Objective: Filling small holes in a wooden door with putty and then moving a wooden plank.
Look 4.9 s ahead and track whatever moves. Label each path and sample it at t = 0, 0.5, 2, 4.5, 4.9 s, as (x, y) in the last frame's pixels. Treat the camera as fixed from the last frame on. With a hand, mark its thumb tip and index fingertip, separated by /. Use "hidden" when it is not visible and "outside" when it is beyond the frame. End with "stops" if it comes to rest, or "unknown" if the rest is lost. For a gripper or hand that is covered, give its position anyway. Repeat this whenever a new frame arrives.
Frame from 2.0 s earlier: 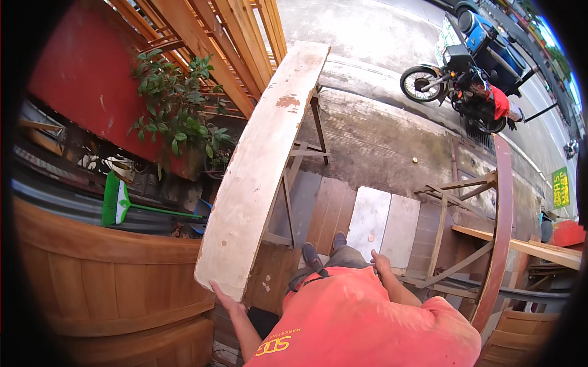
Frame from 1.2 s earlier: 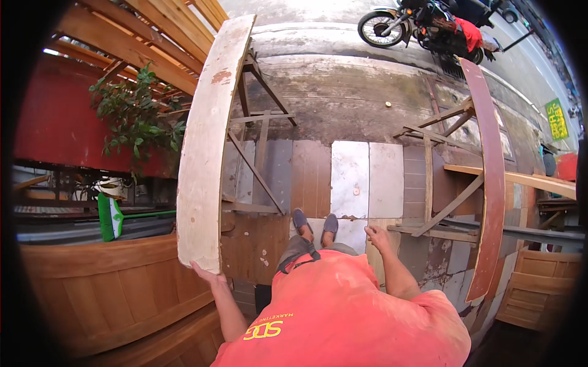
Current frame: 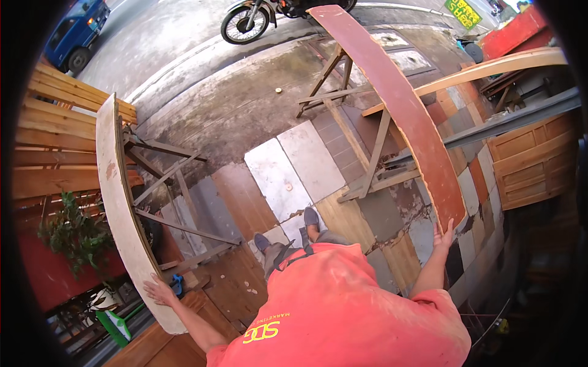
right hand: (453, 215)/(446, 216) (450, 196)/(446, 195) (431, 198)/(452, 193) unknown

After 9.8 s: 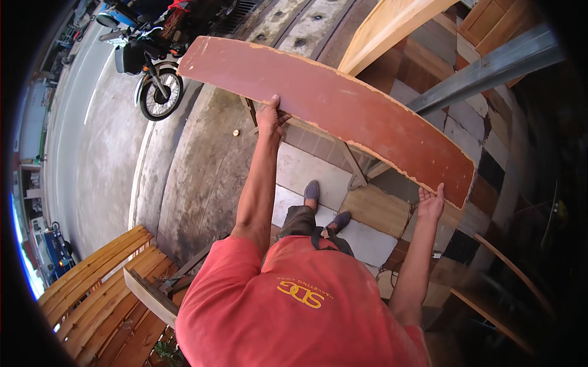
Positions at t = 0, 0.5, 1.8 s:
red-brown plank-topped sawhorse: (335, 103) (331, 113) (436, 195)
left hand: (276, 93)/(280, 97) (270, 107)/(273, 114) (444, 201)/(450, 184)
right hand: (443, 181)/(437, 177) (441, 194)/(433, 192) (395, 290)/(390, 291)

